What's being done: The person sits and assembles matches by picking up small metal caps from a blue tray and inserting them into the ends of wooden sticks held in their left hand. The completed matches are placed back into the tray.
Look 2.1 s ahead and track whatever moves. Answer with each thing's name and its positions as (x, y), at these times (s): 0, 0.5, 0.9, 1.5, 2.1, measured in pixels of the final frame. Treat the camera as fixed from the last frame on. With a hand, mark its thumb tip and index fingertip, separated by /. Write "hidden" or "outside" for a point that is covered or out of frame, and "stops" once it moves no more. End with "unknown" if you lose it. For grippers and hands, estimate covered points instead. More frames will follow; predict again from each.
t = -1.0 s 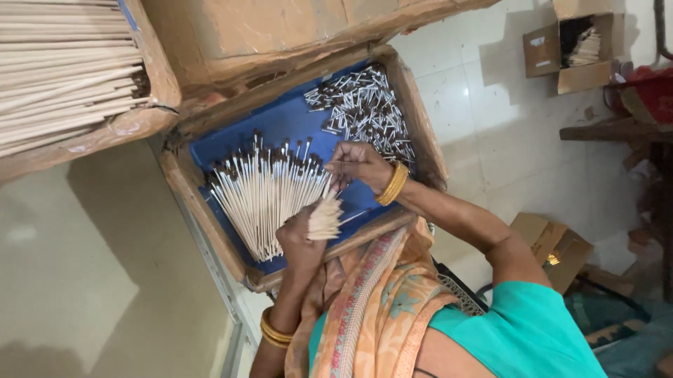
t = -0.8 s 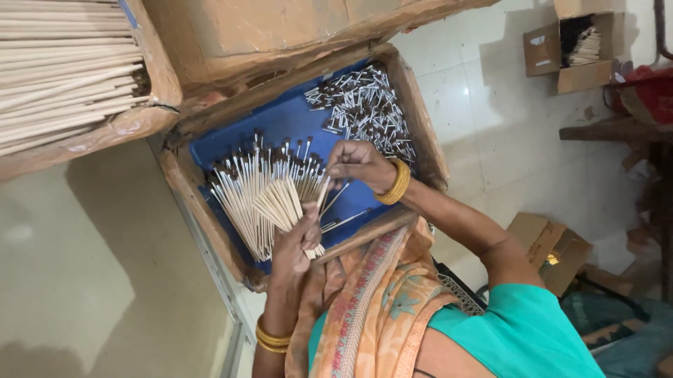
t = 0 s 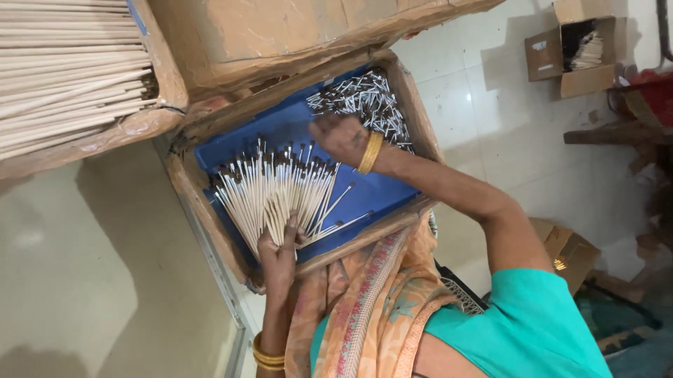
bundle of wooden sticks: (279, 218) (288, 211) (293, 220) (270, 227) (279, 214)
left hand: (293, 221)/(296, 213) (307, 213)/(312, 203) (315, 215)/(314, 209) (285, 223)/(290, 218) (307, 212)/(307, 201)
right hand: (325, 136)/(319, 128) (330, 158)/(330, 161) (327, 168)/(329, 171) (314, 127)/(310, 116) (320, 165)/(321, 167)

